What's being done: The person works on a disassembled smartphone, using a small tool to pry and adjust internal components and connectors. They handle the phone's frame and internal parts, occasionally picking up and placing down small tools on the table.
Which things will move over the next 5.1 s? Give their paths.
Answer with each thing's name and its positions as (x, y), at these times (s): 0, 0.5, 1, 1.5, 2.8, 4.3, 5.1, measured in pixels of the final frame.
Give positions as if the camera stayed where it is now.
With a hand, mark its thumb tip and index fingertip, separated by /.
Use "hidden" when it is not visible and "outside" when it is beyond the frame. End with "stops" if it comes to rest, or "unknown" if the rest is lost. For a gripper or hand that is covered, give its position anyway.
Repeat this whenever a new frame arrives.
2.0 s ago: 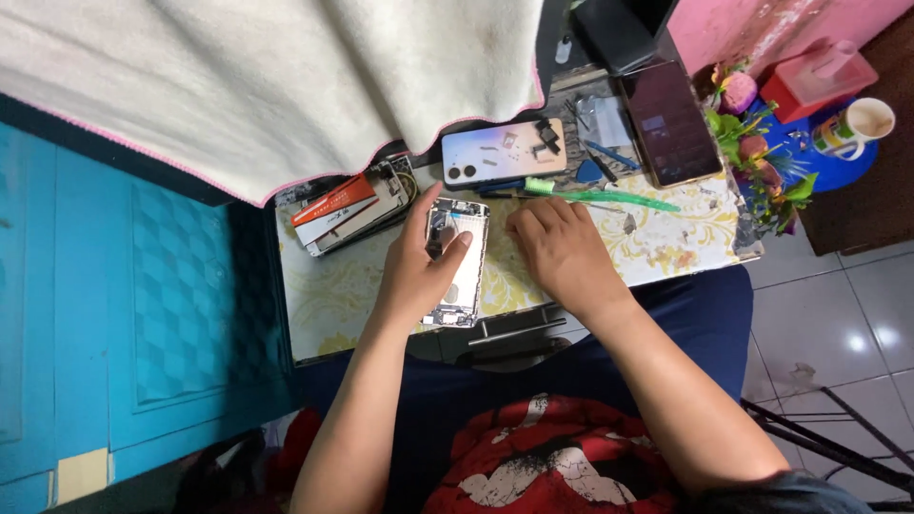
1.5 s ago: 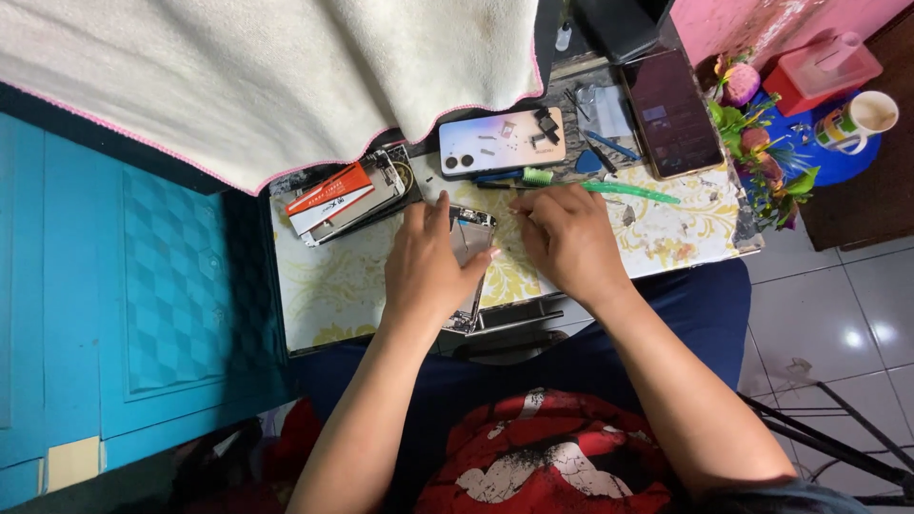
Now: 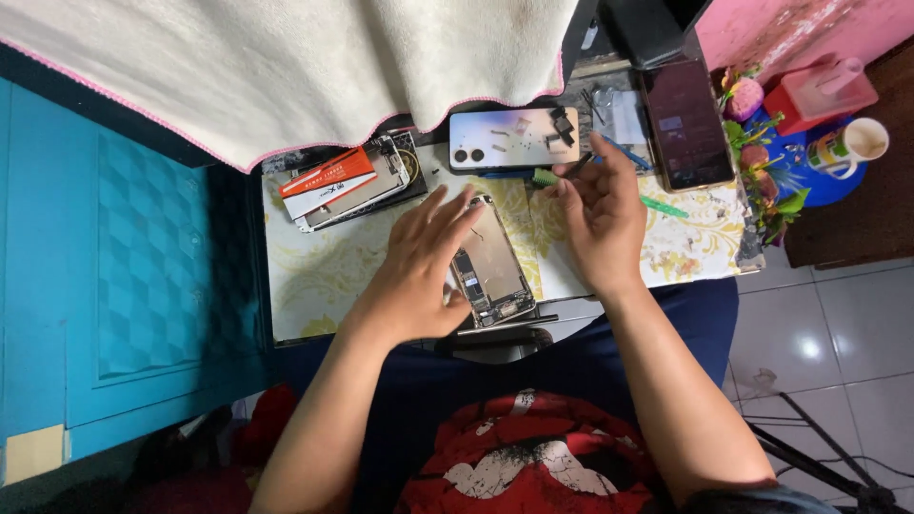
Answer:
small black precision screwdriver: (576, 168) (555, 223) (530, 215) (535, 208) (461, 205) (440, 222) (441, 220)
left hand: (456, 292)/(482, 203) (451, 294)/(461, 211) (449, 285)/(455, 208) (455, 279)/(463, 214) (455, 274)/(420, 181) (458, 275)/(406, 180) (457, 273)/(406, 181)
right hand: (566, 187)/(598, 137) (527, 212)/(527, 207) (527, 219)/(534, 210) (524, 195)/(519, 193) (450, 220)/(460, 193) (435, 226)/(429, 211) (441, 221)/(430, 212)

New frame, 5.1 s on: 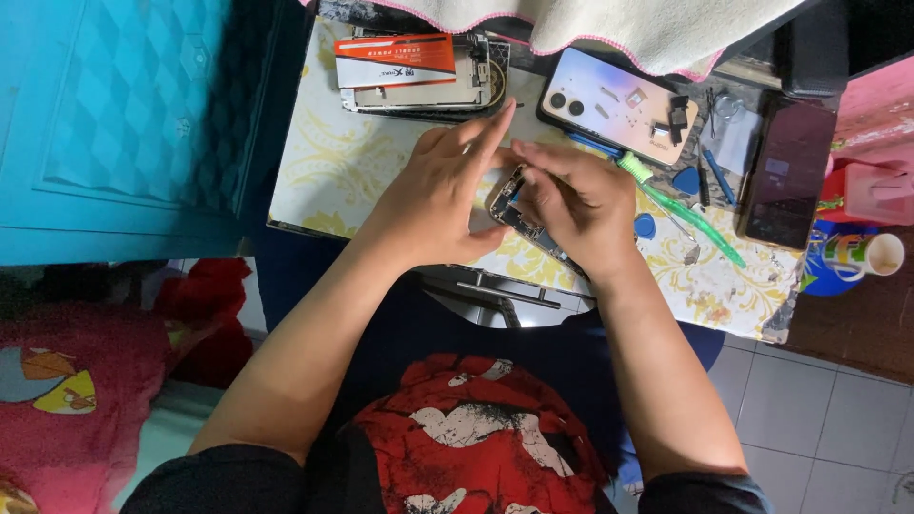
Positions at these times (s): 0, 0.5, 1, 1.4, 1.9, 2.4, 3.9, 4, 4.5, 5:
opened smartphone chassis: (543, 224) (541, 220) (547, 222) (548, 223) (548, 221) (547, 218) (545, 217) (547, 214) (576, 228) (574, 224)
small black precision screwdriver: (528, 168) (529, 162) (534, 158) (529, 168) (536, 163) (545, 151) (549, 151) (569, 143) (704, 159) (696, 157)
left hand: (503, 230)/(506, 104) (504, 234)/(508, 103) (504, 233)/(501, 97) (501, 230)/(494, 97) (499, 225)/(476, 89) (500, 218)/(516, 152) (501, 184)/(504, 177) (501, 184)/(504, 178) (550, 184)/(555, 183) (527, 185)/(543, 177)
right hand: (526, 170)/(521, 153) (522, 168)/(525, 145) (539, 165)/(536, 145) (522, 178)/(524, 150) (539, 170)/(538, 138) (543, 163)/(550, 124) (546, 161)/(561, 128) (561, 150)/(579, 120) (695, 166)/(737, 152) (681, 165)/(725, 150)

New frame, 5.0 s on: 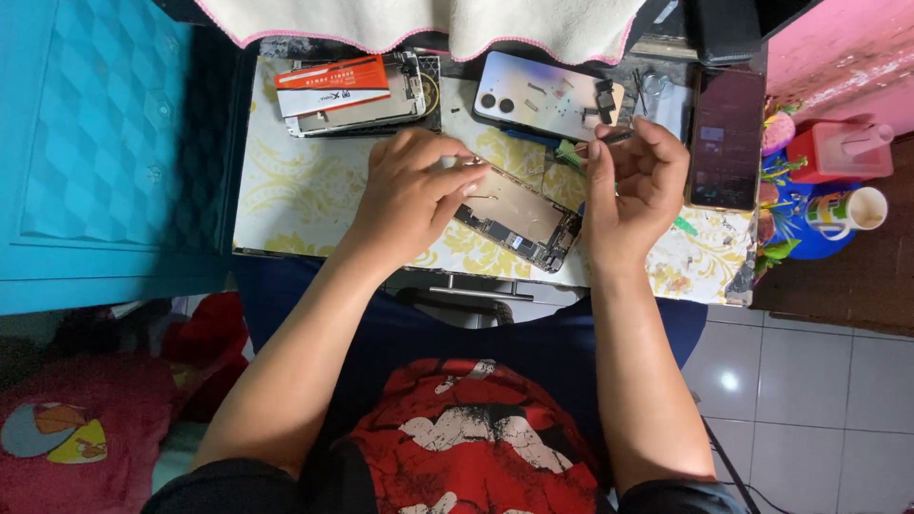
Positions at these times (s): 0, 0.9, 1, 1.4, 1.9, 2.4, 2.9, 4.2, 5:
opened smartphone chassis: (517, 216) (489, 212) (488, 213) (488, 218) (498, 219) (504, 211) (507, 210) (501, 207) (508, 209)
small black precision screwdriver: (611, 137) (470, 161) (470, 161) hidden hidden hidden hidden (465, 152) (467, 149)
left hand: (467, 185)/(481, 175) (461, 228)/(430, 118) (461, 226)/(430, 118) (462, 228)/(428, 117) (464, 231)/(416, 112) (473, 223)/(420, 103) (475, 222)/(418, 99) (476, 224)/(428, 101) (462, 200)/(457, 161)
right hand: (600, 146)/(634, 126) (470, 171)/(484, 150) (469, 172)/(482, 154) (455, 176)/(457, 164) (450, 177)/(452, 163) (466, 168)/(454, 166) (475, 162)/(456, 152) (469, 161)/(455, 136) (472, 156)/(463, 134)

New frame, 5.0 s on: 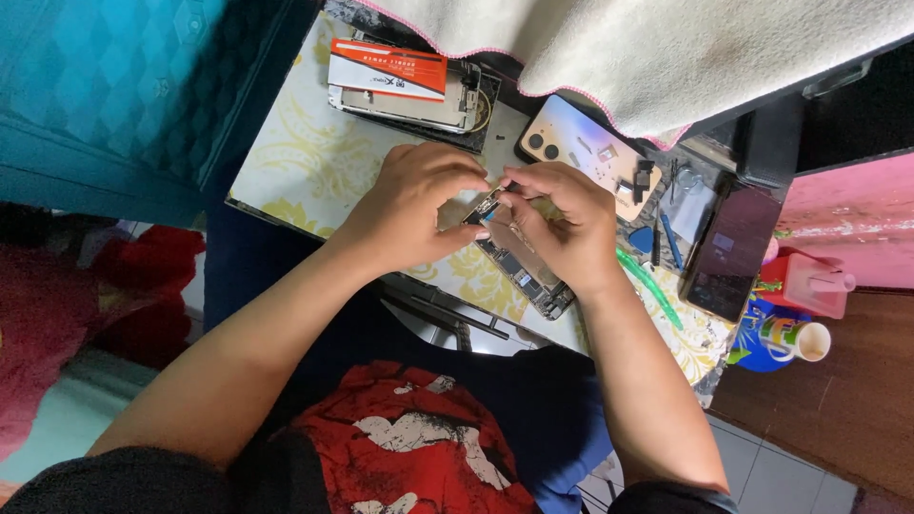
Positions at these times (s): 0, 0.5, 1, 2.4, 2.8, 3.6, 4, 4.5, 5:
small black precision screwdriver: (506, 187) (508, 189) (597, 159) hidden hidden (586, 247) (583, 247) (580, 247) (576, 236)
left hand: (478, 229)/(487, 191) (477, 220)/(479, 203) (501, 212)/(503, 207) (474, 271)/(502, 164) (471, 268)/(486, 209) (465, 261)/(483, 233) (469, 264)/(478, 234) (468, 261)/(481, 232) (465, 260)/(472, 231)
right hand: (507, 195)/(507, 172) (508, 193)/(512, 171) (588, 164)/(615, 127) (563, 225)/(581, 233) (551, 224)/(549, 216) (563, 239)/(558, 227) (508, 248)/(509, 239) (569, 236)/(561, 221) (568, 233)/(571, 226)

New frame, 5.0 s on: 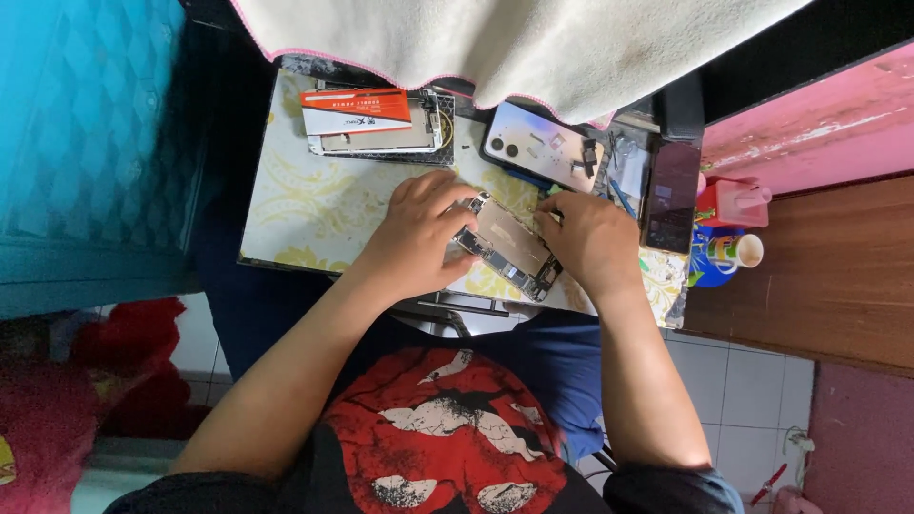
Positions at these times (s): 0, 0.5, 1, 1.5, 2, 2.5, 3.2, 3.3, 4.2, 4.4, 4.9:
small black precision screwdriver: (553, 216) (550, 212) (555, 217) (542, 219) (554, 222) (554, 216) (545, 210) (545, 208) (556, 221) (551, 216) (576, 233)
left hand: (468, 258)/(469, 233) (467, 258)/(469, 227) (489, 240)/(493, 210) (545, 188)/(530, 198) (533, 182)/(519, 213) (527, 186)/(520, 206) (522, 203)/(519, 213) (521, 203)/(519, 212) (523, 206)/(515, 210) (533, 200)/(524, 199) (530, 208)/(523, 207)
right hand: (547, 215)/(545, 207) (541, 215)/(546, 212) (550, 216)/(546, 207) (542, 220)/(557, 225) (554, 222)/(559, 228) (563, 215)/(553, 214) (549, 222)/(551, 211) (549, 224)/(549, 215) (555, 227)/(548, 215) (549, 225)/(543, 216) (534, 223)/(556, 200)

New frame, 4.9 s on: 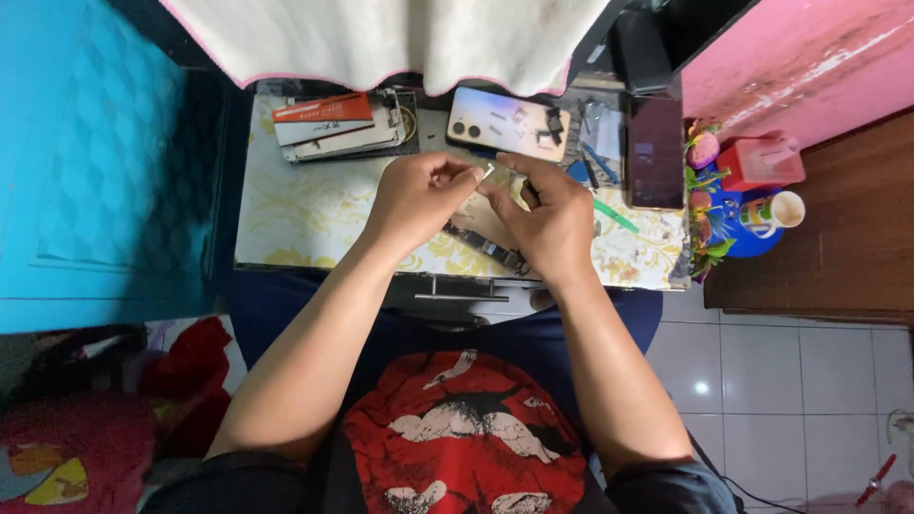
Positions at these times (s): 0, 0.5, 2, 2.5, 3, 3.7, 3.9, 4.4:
small black precision screwdriver: (530, 193) (513, 199) (465, 205) hidden hidden (496, 118) (510, 139) (512, 109)
tiny silver metal bracket: (487, 170) (473, 175) hidden (434, 188) (434, 187) (435, 190) (435, 190) hidden
left hand: (478, 174)/(477, 177) (463, 176)/(463, 185) (416, 221)/(424, 198) (420, 222)/(431, 193) (428, 212)/(433, 191) (440, 218)/(427, 181) (451, 230)/(430, 182) (485, 243)/(467, 190)
right hand: (487, 189)/(504, 163) (469, 190)/(486, 181) (447, 205)/(451, 188) (473, 181)/(463, 185) (480, 163)/(462, 176) (515, 110)/(485, 120) (523, 98)/(508, 125) (498, 117)/(513, 90)

